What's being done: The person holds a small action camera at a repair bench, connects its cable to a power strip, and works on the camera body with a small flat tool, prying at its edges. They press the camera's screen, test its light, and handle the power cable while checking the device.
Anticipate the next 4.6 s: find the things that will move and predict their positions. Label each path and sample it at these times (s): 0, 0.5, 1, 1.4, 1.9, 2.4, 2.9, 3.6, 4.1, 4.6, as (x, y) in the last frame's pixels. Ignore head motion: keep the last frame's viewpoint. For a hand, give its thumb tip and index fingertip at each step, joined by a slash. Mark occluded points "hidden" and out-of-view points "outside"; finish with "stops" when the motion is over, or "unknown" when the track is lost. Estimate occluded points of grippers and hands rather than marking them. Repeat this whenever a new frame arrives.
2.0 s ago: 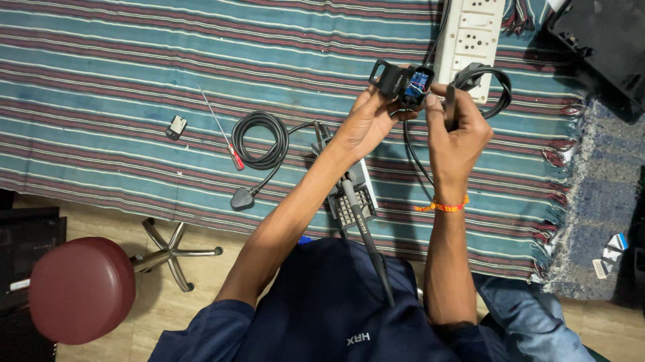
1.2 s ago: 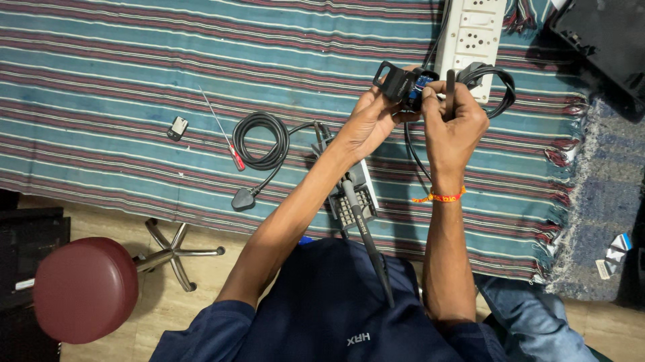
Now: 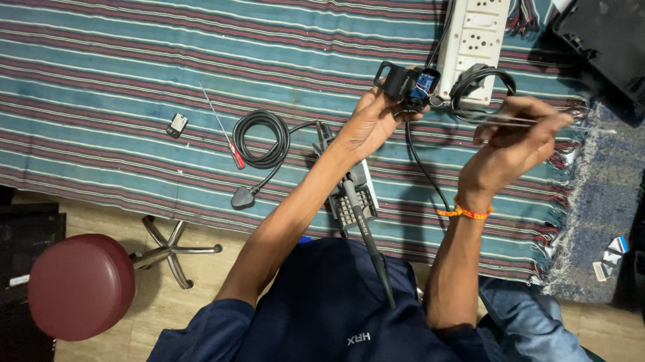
small black camera with clip mount: (412, 85) (410, 84) (411, 86) (411, 85) (412, 85) (410, 85) (412, 85) (419, 97) (435, 118) (432, 117)
flat metal tweezers: (516, 121) (479, 114) (477, 119) (477, 118) (478, 120) (492, 121) (490, 124) (457, 110) (458, 125) (463, 128)
left hand: (396, 89)/(411, 76) (394, 87)/(411, 80) (394, 88)/(413, 69) (394, 87)/(413, 70) (395, 87)/(412, 73) (395, 88)/(411, 71) (393, 88)/(411, 69) (411, 113)/(420, 68) (418, 124)/(432, 77) (416, 123)/(431, 77)
right hand: (559, 127)/(507, 111) (464, 105)/(476, 97) (455, 106)/(462, 98) (453, 104)/(460, 95) (454, 105)/(459, 98) (477, 105)/(479, 101) (474, 115)/(456, 124) (434, 108)/(426, 126) (448, 127)/(435, 127) (452, 129)/(439, 127)

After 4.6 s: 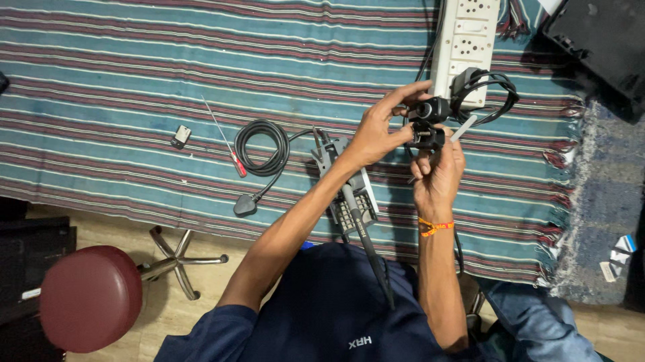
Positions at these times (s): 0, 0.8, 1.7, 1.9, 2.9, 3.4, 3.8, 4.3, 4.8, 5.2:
flat metal tweezers: (461, 131) (560, 82) (474, 46) (475, 48) (505, 44) (495, 47) (502, 46) (502, 49) (488, 46) (468, 44)
coiled black camera cable: (488, 98) (488, 98) (479, 97) (479, 96) (484, 96) (484, 95) (481, 98) (479, 96) (477, 99) (464, 103)
right hand: (450, 133)/(437, 131) (531, 76)/(525, 80) (468, 70)/(483, 64) (472, 67)/(487, 57) (486, 54)/(509, 56) (482, 68)/(496, 71) (487, 67)/(490, 76) (488, 61)/(488, 74) (480, 73)/(505, 69) (487, 66)/(491, 68)

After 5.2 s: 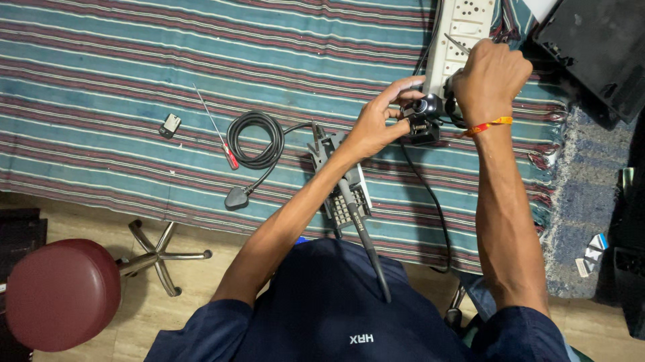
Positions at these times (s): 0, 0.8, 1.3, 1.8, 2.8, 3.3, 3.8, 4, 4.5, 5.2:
small black camera with clip mount: (425, 115) (427, 113) (425, 114) (428, 117) (431, 122) (437, 148) (449, 157) (447, 157) (444, 157) (442, 158)
flat metal tweezers: (460, 46) (519, 43) (517, 51) (471, 57) (461, 132) (457, 169) (472, 173) stops
coiled black camera cable: (455, 104) (478, 97) (477, 97) (458, 99) (480, 96) stops
left hand: (417, 124)/(423, 79) (416, 120)/(423, 76) (418, 122)/(423, 76) (415, 125)/(424, 80) (414, 132)/(427, 85) (425, 159)/(451, 117) (437, 68)/(449, 49) (447, 83)/(471, 57) (440, 85)/(462, 69) (449, 87)/(486, 52)
right hand: (476, 69)/(480, 71) (509, 54)/(522, 58) (507, 66)/(511, 71) (478, 74)/(481, 74) (451, 148)/(460, 131) (434, 159)/(450, 140) (449, 170)/(465, 147) (447, 170)/(461, 147) (443, 170)/(457, 148) (441, 171)/(454, 149)

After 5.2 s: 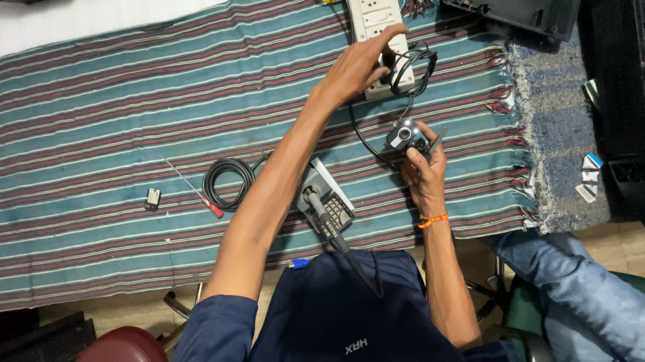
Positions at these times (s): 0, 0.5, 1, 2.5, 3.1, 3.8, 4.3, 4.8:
left hand: (388, 71)/(404, 29) (392, 49)/(401, 36) (398, 39)/(405, 46) (397, 52)/(395, 36) (398, 67)/(396, 29) (397, 55)/(389, 32) (391, 51)/(389, 39) (392, 51)/(390, 38)

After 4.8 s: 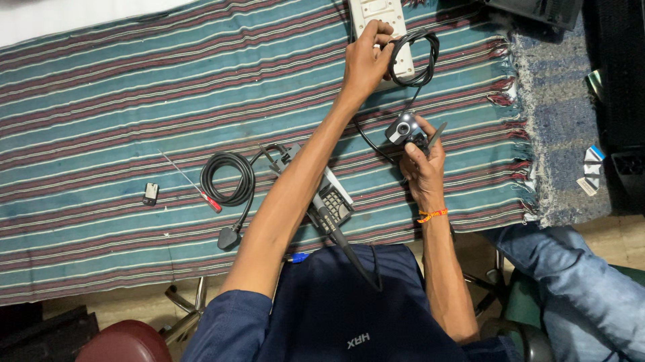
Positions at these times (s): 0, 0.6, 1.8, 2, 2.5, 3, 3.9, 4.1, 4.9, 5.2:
left hand: (392, 42)/(390, 29) (399, 46)/(391, 34) (391, 40)/(397, 34) (391, 40)/(398, 33) (391, 41)/(399, 33) (391, 40)/(398, 31) (398, 51)/(401, 37) (397, 49)/(398, 33) stops

